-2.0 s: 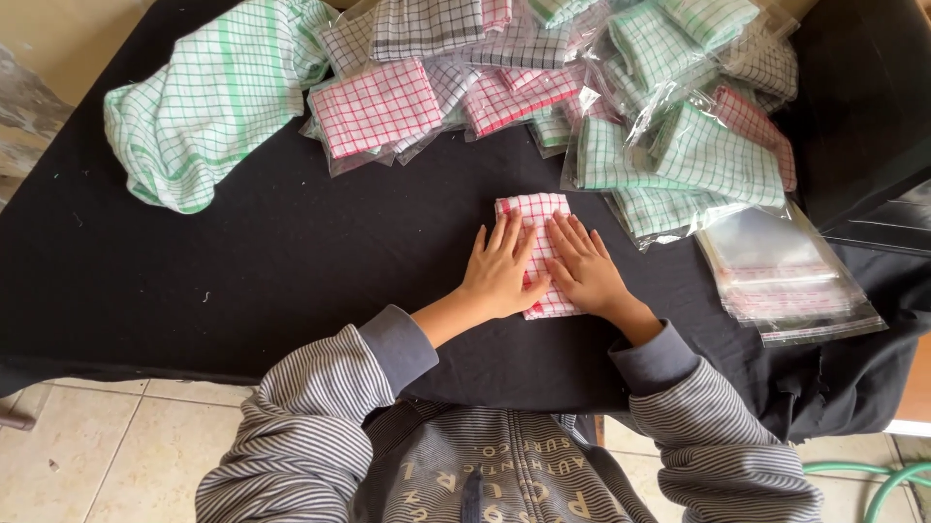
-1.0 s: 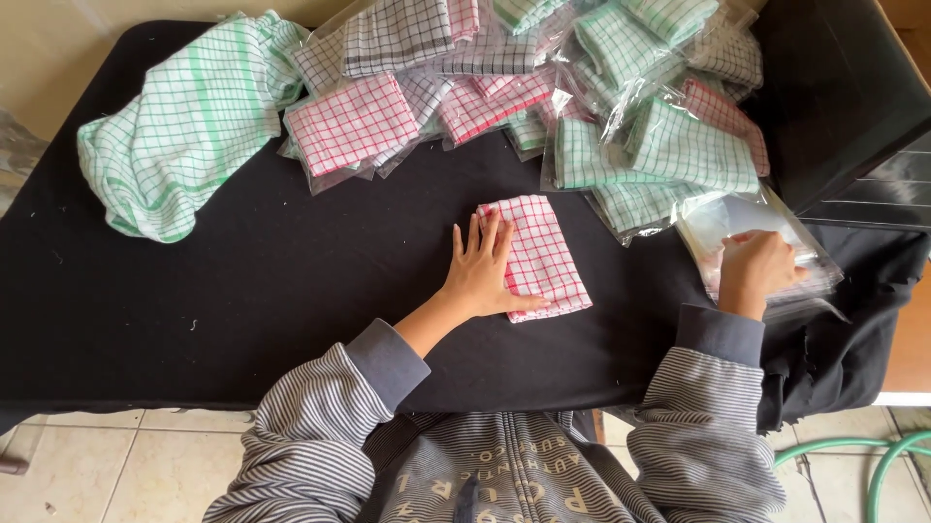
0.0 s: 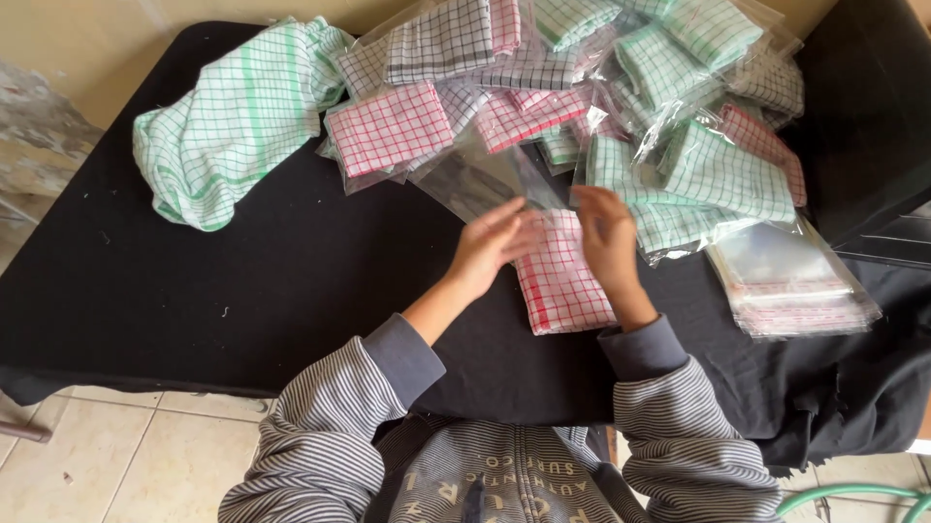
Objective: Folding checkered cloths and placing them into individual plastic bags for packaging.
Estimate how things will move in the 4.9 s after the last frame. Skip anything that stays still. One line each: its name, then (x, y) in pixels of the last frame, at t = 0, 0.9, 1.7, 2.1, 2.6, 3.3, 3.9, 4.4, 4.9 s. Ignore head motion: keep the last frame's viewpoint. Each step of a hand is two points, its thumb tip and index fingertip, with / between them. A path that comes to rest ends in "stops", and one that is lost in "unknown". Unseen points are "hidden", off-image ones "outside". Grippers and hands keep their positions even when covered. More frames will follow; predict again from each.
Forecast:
red checkered cloth: (561, 272) (558, 272) (632, 248) (600, 279) (578, 271) (557, 265) (548, 275) stops
clear plastic bag: (487, 177) (467, 186) (487, 211) (484, 207) (483, 207) (467, 201) (487, 196) (495, 195) (515, 197)
left hand: (519, 217)/(521, 197) (484, 191)/(483, 172) (485, 209)/(487, 203) (488, 203)/(485, 199) (491, 199)/(493, 195) (519, 223)/(513, 187) (520, 234)/(531, 212) (534, 247)/(540, 216) (539, 269)/(550, 240)
right hand: (585, 204)/(572, 194) (556, 256)/(580, 239) (637, 227)/(628, 214) (588, 255)/(583, 238) (571, 252)/(570, 238) (571, 230)/(560, 230) (562, 236)/(552, 225) (566, 225)/(558, 224) (568, 229)/(563, 239)

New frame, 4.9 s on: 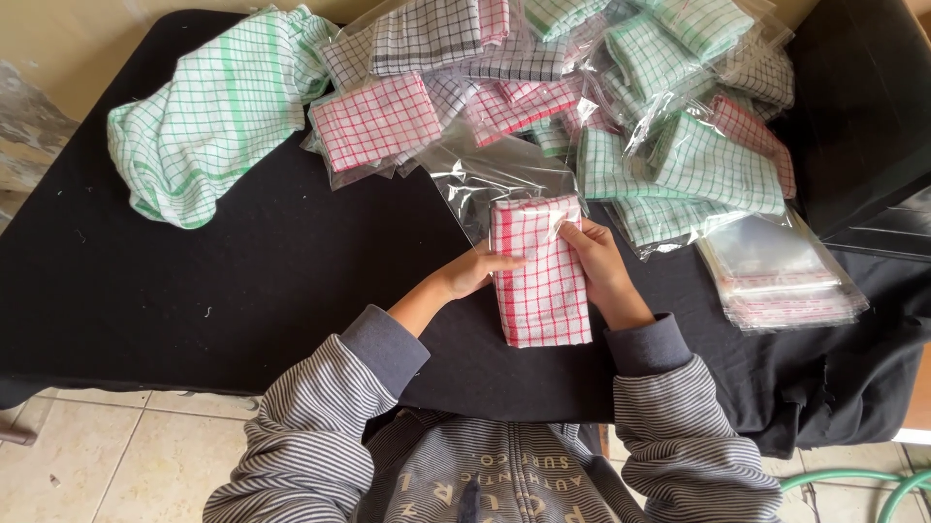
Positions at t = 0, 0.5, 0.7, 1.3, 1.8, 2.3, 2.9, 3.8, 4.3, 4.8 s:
red checkered cloth: (540, 272) (515, 239) (511, 222) (543, 229) (540, 230) (506, 236) (494, 235) (489, 243) (422, 10) outside
clear plastic bag: (502, 189) (481, 178) (465, 177) (497, 221) (489, 230) (496, 243) (499, 237) (505, 249) (422, 3) outside
left hand: (529, 262)/(540, 233) (496, 210)/(503, 196) (488, 203)/(494, 188) (541, 237)/(561, 265) (534, 279)/(552, 233) (555, 285)/(566, 261) (498, 241)/(510, 217) (478, 284)/(494, 247) (387, 56)/(383, 49) (507, 13)/outside
right hand: (558, 221)/(552, 232) (552, 298)/(529, 255) (543, 266)/(539, 229) (594, 215)/(617, 210) (592, 218)/(599, 217) (559, 240)/(562, 234) (529, 232)/(519, 205) (527, 244)/(528, 206) (618, 210)/(613, 197) (539, 238)/(533, 218)

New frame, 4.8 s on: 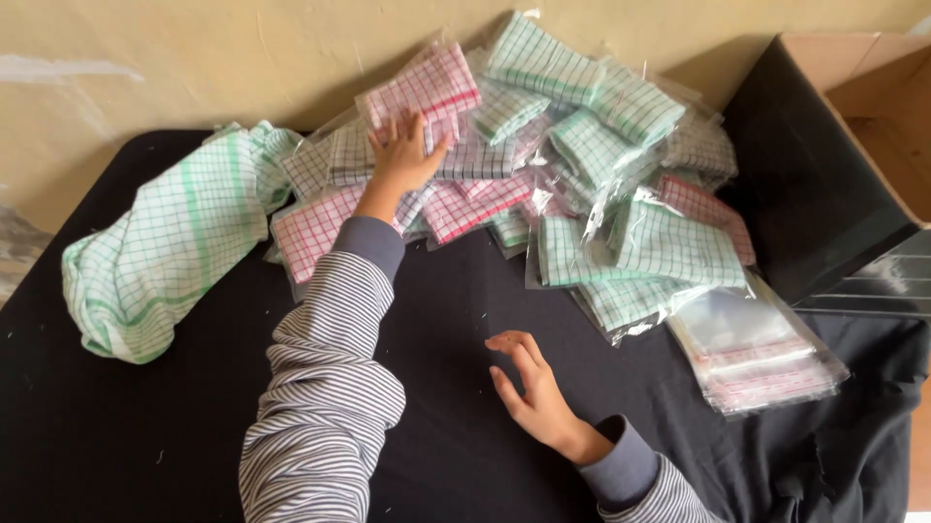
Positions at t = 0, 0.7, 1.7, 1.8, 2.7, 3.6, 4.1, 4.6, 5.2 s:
red checkered cloth: (422, 92) (405, 122) stops
clear plastic bag: (422, 92) (405, 122) stops
green checkered cloth: (172, 240) (161, 247) (403, 348) (434, 335) (495, 344) (478, 345) (515, 302) (500, 303) (482, 323)
left hand: (446, 135)/(416, 107) (160, 256)/(153, 264) (510, 422)/(505, 402) (463, 379)/(453, 370) (391, 326)/(400, 295) (370, 322)/(377, 300) (371, 271)/(364, 231) (422, 397)/(422, 384) (351, 414)/(347, 439)
right hand: (495, 368)/(487, 345) (489, 378)/(481, 361) (546, 329)/(545, 341) (615, 316)/(608, 317) (629, 316)/(644, 282) (513, 255)/(514, 257) (661, 177)/(680, 206) (575, 419)/(583, 372) (564, 421)/(541, 389)

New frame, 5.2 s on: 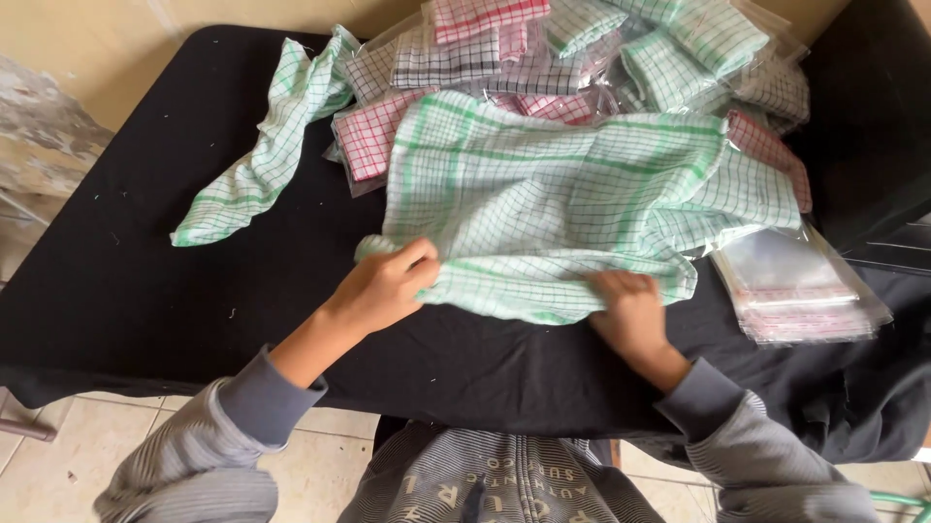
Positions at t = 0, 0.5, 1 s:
green checkered cloth: (541, 211) (520, 236) (529, 239)
left hand: (423, 266)/(419, 284) (389, 376)/(353, 348) (377, 312)/(363, 304)
right hand: (604, 314)/(587, 282) (687, 333)/(662, 319) (593, 400)/(606, 371)

